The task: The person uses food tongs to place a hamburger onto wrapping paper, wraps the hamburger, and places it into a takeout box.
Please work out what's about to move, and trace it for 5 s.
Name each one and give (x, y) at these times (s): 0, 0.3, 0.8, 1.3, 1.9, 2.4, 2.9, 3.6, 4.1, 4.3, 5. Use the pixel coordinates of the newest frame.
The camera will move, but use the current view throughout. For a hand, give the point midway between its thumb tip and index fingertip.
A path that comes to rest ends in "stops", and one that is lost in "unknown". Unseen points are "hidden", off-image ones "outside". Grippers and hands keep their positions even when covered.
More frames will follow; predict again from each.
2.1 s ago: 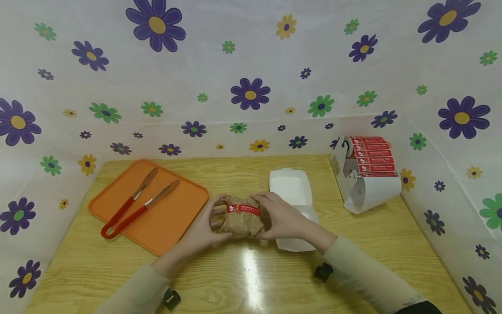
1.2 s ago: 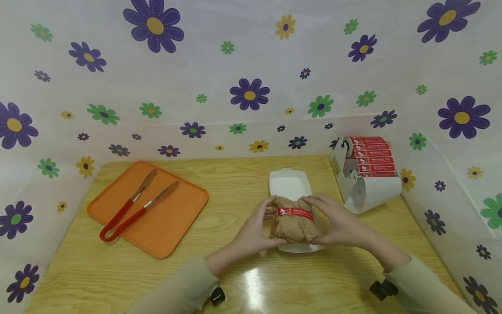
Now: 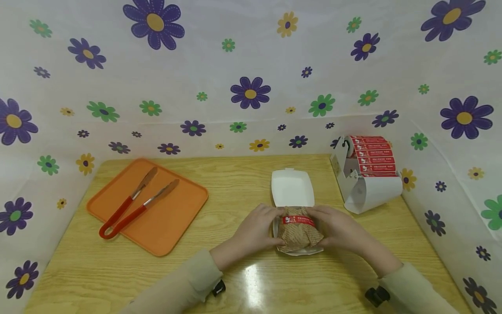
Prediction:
left hand: (285, 224) (285, 226) (285, 227) (286, 226) (287, 228) (287, 229) (287, 226) (279, 208) (271, 194) (270, 189) (273, 189)
right hand: (310, 225) (309, 225) (308, 225) (308, 225) (306, 226) (306, 224) (307, 224) (315, 205) (314, 189) (312, 186) (310, 185)

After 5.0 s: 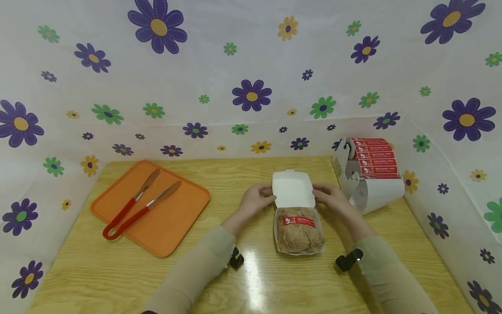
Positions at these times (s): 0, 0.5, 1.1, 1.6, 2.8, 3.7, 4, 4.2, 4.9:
white and red clamshell takeout box: (296, 211) (298, 210) (299, 212) (302, 219) (301, 232) (301, 232) (299, 231) (299, 229) (294, 226)
left hand: (275, 191) (276, 189) (282, 188) (284, 195) (285, 231) (285, 237) (285, 236) (284, 233) (281, 219)
right hand: (311, 187) (313, 183) (321, 182) (326, 195) (319, 233) (315, 239) (314, 234) (313, 233) (308, 224)

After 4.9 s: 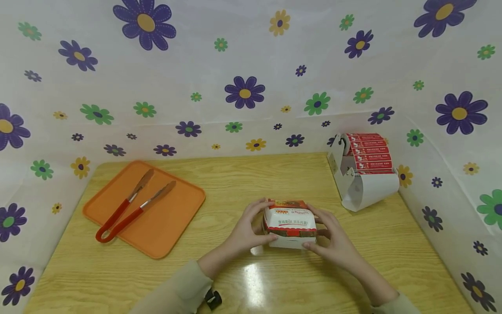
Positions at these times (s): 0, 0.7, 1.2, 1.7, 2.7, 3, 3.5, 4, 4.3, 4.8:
white and red clamshell takeout box: (290, 224) (290, 221) (289, 218) (288, 218) stops
left hand: (276, 217) (276, 211) (276, 211) (284, 210) (284, 208) (283, 208) (284, 209) (285, 210) (285, 213) (284, 215)
right hand: (304, 221) (303, 217) (302, 212) (296, 212) (296, 211) (299, 208) (297, 209) (298, 209) (292, 216) (292, 219)

